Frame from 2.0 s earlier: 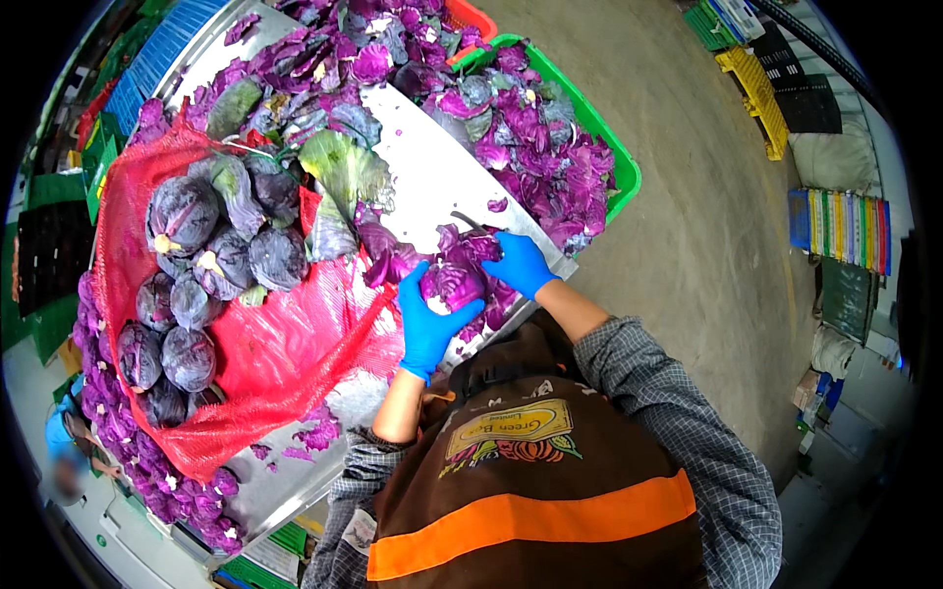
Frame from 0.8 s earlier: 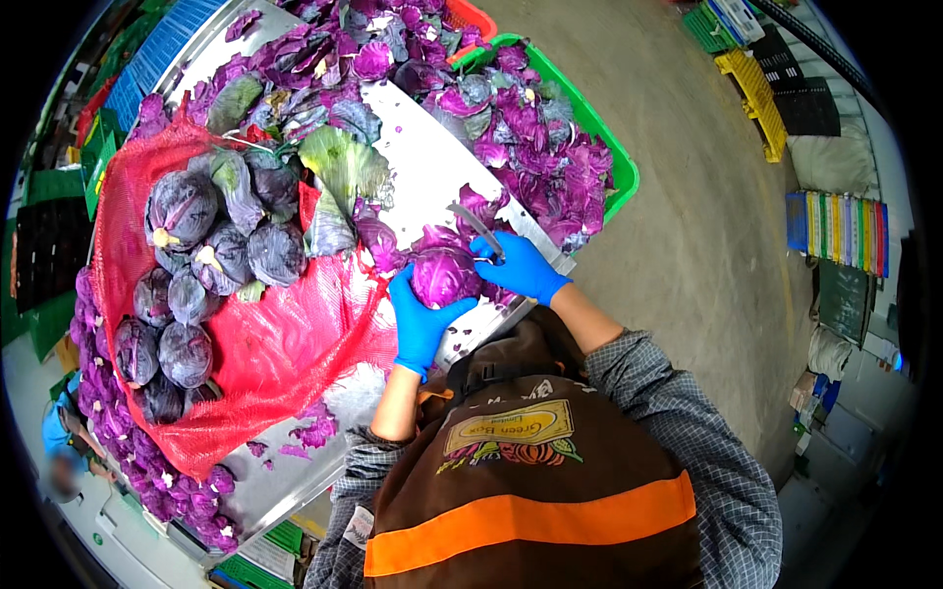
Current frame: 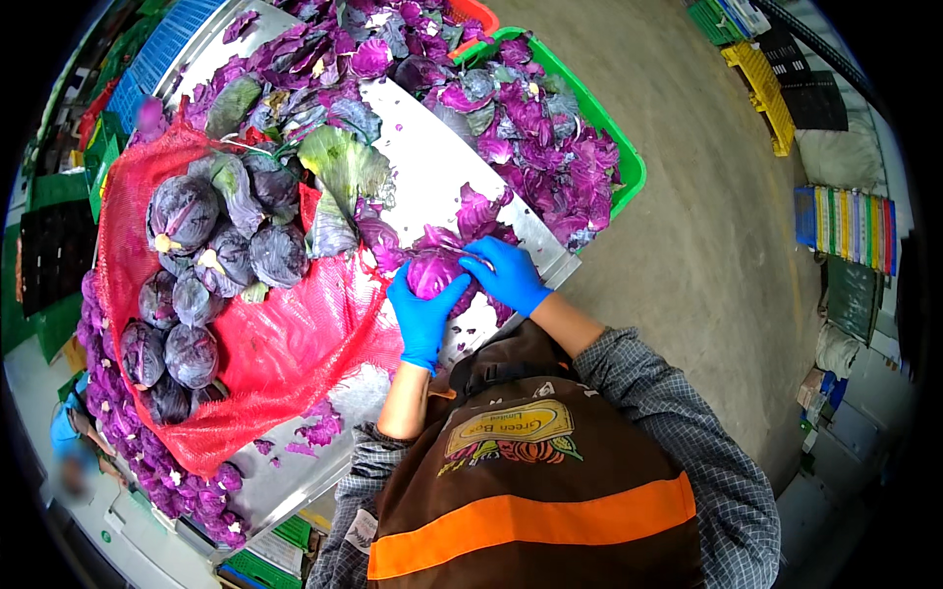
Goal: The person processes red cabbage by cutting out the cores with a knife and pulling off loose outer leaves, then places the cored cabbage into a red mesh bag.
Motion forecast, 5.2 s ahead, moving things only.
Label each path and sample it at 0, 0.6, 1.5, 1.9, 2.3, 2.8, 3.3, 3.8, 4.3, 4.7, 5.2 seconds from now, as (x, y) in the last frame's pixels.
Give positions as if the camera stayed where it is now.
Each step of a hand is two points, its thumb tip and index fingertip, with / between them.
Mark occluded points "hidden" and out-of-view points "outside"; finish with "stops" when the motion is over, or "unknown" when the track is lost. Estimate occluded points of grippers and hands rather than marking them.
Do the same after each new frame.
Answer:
curved knife with wooden handle: (466, 253) (452, 248) (435, 242) (455, 232) (459, 246) (465, 259) (492, 220) (459, 260) (473, 238) (450, 244) (444, 256)
peeled red cabbage: (436, 277) (428, 282) (430, 303) (440, 300) (439, 299) (439, 298) (420, 295) (406, 295) (424, 293) (404, 297) (410, 298)
left hand: (458, 281)/(410, 263) (440, 292)/(406, 260) (451, 320)/(414, 273) (453, 329)/(440, 285) (452, 332)/(419, 292) (461, 316)/(403, 282) (424, 306)/(386, 274) (426, 309)/(370, 270) (433, 293)/(392, 276) (403, 309)/(373, 271) (434, 324)/(381, 267)
right hand: (462, 259)/(466, 247) (453, 286)/(459, 256) (426, 268)/(441, 236) (451, 247)/(466, 246) (453, 289)/(453, 264) (467, 284)/(484, 280) (477, 254)/(491, 249) (443, 305)/(447, 284) (459, 278)/(457, 270) (442, 292)/(452, 264) (449, 302)/(456, 285)

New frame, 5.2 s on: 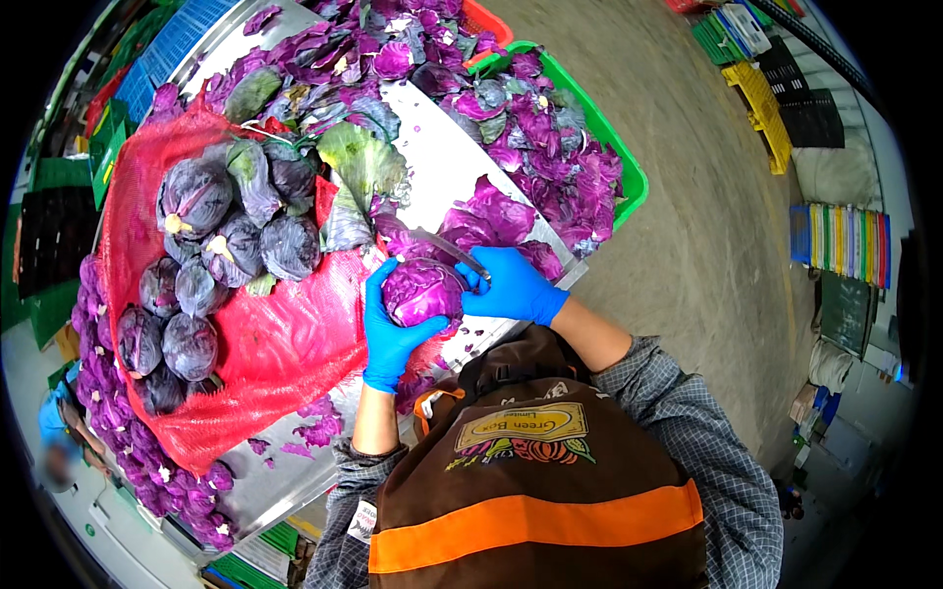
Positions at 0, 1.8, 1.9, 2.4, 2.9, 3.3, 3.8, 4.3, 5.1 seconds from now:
curved knife with wooden handle: (458, 255) (490, 253) (493, 264) (466, 277) (456, 286) (460, 247) (467, 256) (442, 263) (476, 286)
peeled red cabbage: (423, 294) (454, 296) (453, 305) (447, 292) (443, 292) (450, 294) (414, 334) (420, 333) (454, 295)
bunch of loose purple cabbage leaves: (488, 225) (488, 225) (488, 225) (488, 225) (488, 225) (488, 225) (481, 249) hidden hidden
left hand: (446, 321)/(395, 263) (419, 308)/(408, 279) (464, 334)/(402, 272) (473, 310)/(415, 274) (471, 310)/(414, 276) (474, 315)/(415, 283) (386, 352)/(389, 314) (396, 352)/(395, 295) (479, 320)/(421, 275)
right hand: (461, 300)/(468, 284) (475, 287)/(459, 254) (472, 276)/(461, 273) (486, 291)/(477, 274) (470, 296)/(469, 263) (465, 268)/(467, 241) (471, 268)/(483, 264) (453, 288)/(449, 274) (493, 298)/(498, 294)

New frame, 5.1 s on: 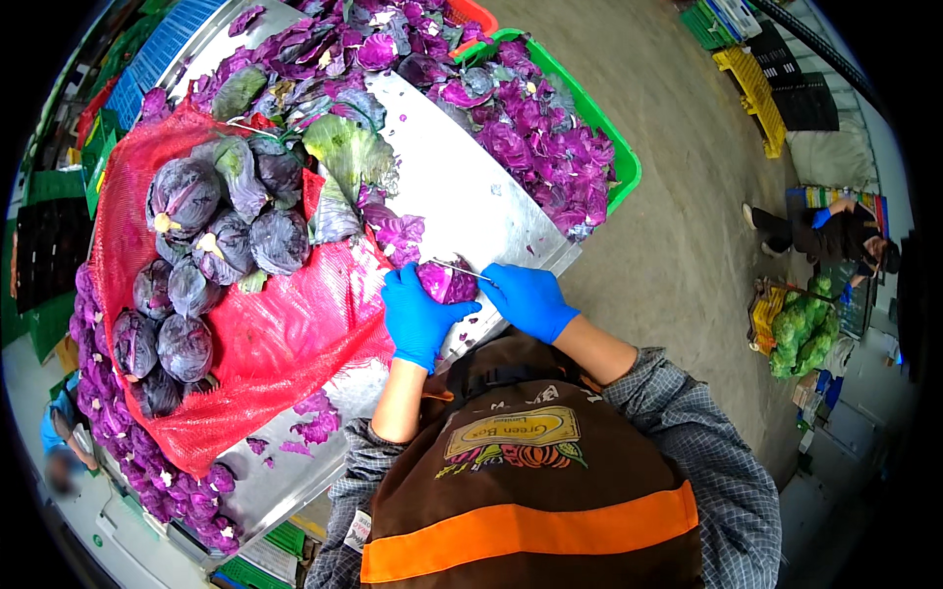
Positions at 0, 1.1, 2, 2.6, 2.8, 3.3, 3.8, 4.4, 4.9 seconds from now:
curved knife with wooden handle: (469, 272) (474, 250) (492, 271) (483, 241) (490, 260) (496, 266) (528, 212) (488, 250) (492, 219)
peeled red cabbage: (446, 283) (437, 290) (448, 294) (457, 279) (460, 276) (463, 263) (470, 263) (479, 266) (483, 261)
left hand: (473, 307)/(412, 263) (409, 288)/(420, 276) (422, 281)/(436, 268) (437, 286)/(434, 276) (484, 302)/(427, 257) (489, 282)/(436, 240) (498, 284)/(446, 243) (505, 288)/(470, 245) (505, 289)/(460, 239)
right hand: (486, 284)/(491, 280) (469, 265)/(455, 249) (466, 288)/(469, 262) (475, 280)/(472, 249) (489, 268)/(481, 248) (519, 277)/(528, 276) (532, 242)/(540, 230) (502, 265)/(501, 252) (506, 251)/(511, 241)

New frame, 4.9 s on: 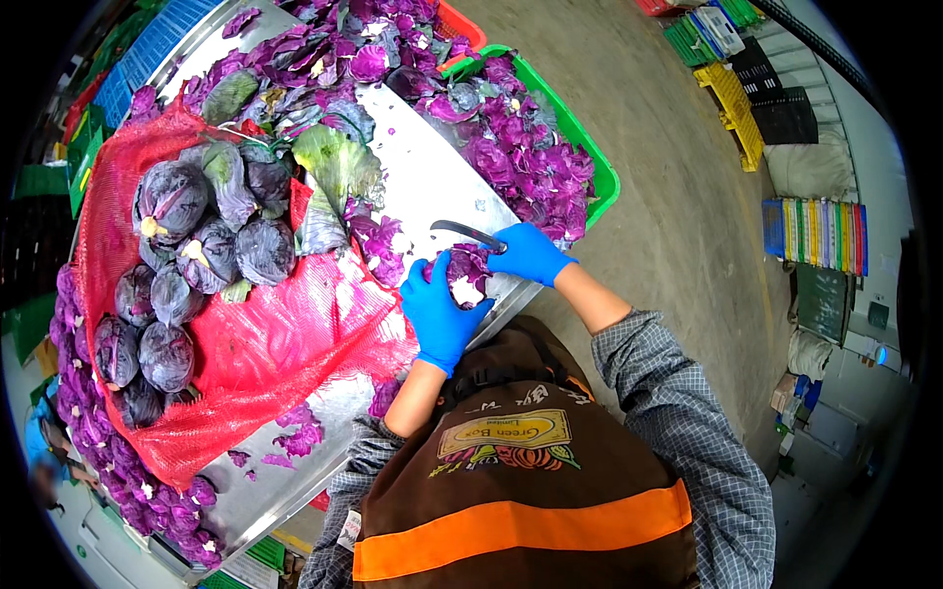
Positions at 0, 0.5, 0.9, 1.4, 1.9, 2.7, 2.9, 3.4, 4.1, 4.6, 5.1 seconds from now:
curved knife with wooden handle: (474, 234) (467, 249) (455, 230) (451, 281) (444, 277) (467, 252) (441, 246) (527, 227) (448, 255) (461, 279) (476, 244)
peeled red cabbage: (466, 275) (460, 284) (444, 289) (436, 288) (437, 288) (454, 289) (444, 297) (419, 302) (420, 307) (421, 303) (421, 313)
purple cabbage leaf: hidden hidden hidden hidden hidden (454, 259) (432, 259) (484, 246) hidden hidden hidden
left hand: (487, 303)/(444, 254) (484, 312)/(443, 261) (461, 319)/(436, 260) (468, 307)/(409, 265) (466, 305)/(407, 264) (475, 308)/(433, 265) (464, 319)/(424, 274) (416, 327)/(390, 280) (378, 308)/(416, 279) (376, 294)/(424, 275) (366, 293)/(422, 283)
right hand: (488, 266)/(493, 256) (467, 280)/(472, 260) (447, 257)/(452, 253) (472, 293)/(467, 270) (458, 291)/(463, 260) (471, 267)/(478, 258) (451, 262)/(461, 255) (509, 237)/(523, 242) (443, 289)/(445, 276) (456, 321)/(440, 269) (475, 286)/(468, 270)

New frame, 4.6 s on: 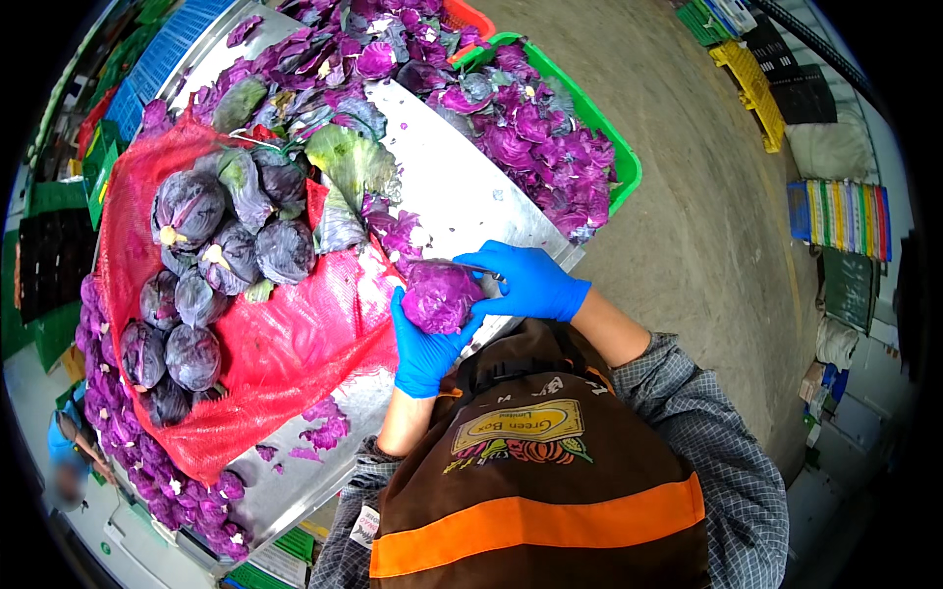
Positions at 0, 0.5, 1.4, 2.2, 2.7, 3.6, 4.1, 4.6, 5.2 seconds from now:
curved knife with wooden handle: (479, 271) (491, 236) (463, 288) (321, 402) (314, 430) (325, 387) (372, 268) (469, 274) (456, 213)
peeled red cabbage: (441, 296) (442, 305) (425, 331) (320, 445) (330, 460) (135, 492) hidden hidden hidden
red cabbage with dark outer leaves: (284, 250) (284, 250) (284, 250) (284, 250) (284, 250) (284, 250) (284, 250) (302, 277) (407, 234)
left hand: (397, 289)/(444, 268) (386, 288)/(442, 276) (467, 360)/(382, 306) (357, 466)/(290, 431) (355, 475)/(313, 439) (135, 487)/(130, 480) (246, 308)/(245, 285) (318, 287)/(285, 291) (386, 265)/(363, 257)
right hand: (475, 313)/(458, 262) (492, 278)/(485, 262) (447, 311)/(447, 303) (331, 449)/(325, 411) (328, 469)/(328, 443) (334, 406)/(341, 411) (355, 293)/(358, 280) (455, 296)/(453, 286) (460, 241)/(453, 222)

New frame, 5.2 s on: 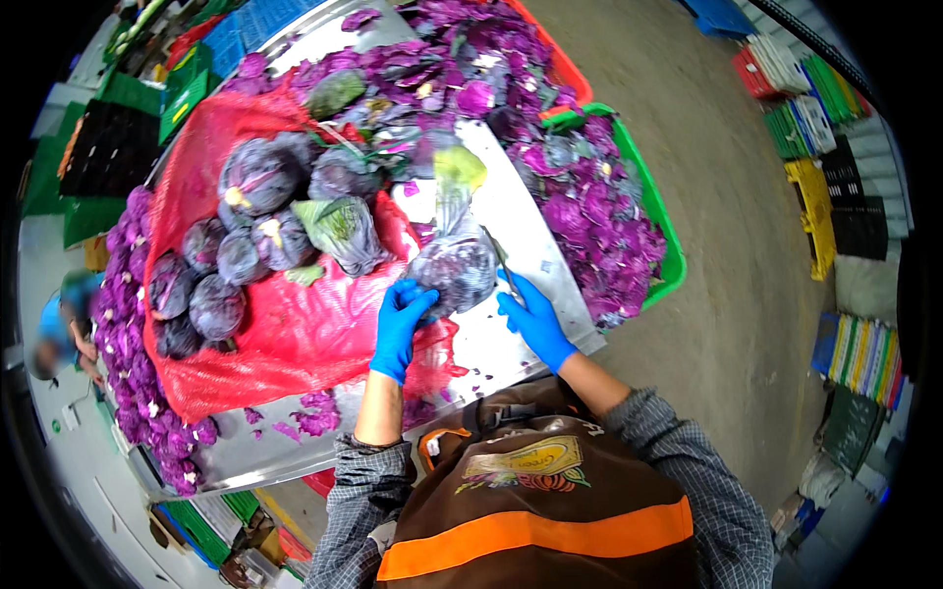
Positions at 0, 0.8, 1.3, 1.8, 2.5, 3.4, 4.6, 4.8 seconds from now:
curved knife with wooden handle: (504, 269) (520, 297) (512, 308) (497, 295) (528, 280) (514, 292) (538, 265) (532, 280)
red cabbage with dark outer leaves: (454, 271) (479, 290) (474, 299) (482, 299) (499, 308) (491, 317) stops
left hand: (425, 293)/(407, 277) (498, 313)/(442, 263) (493, 323)/(446, 279) (500, 325)/(457, 275) (514, 324)/(478, 280) (507, 319)/(470, 307) (518, 319)/(472, 309) (508, 321)/(470, 311)
right hand: (500, 296)/(499, 276) (523, 309)/(526, 311) (520, 318)/(524, 317) (514, 305)/(516, 303) (526, 297)/(536, 292) (522, 320)/(530, 288) (543, 290)/(547, 281) (526, 301)/(529, 289)

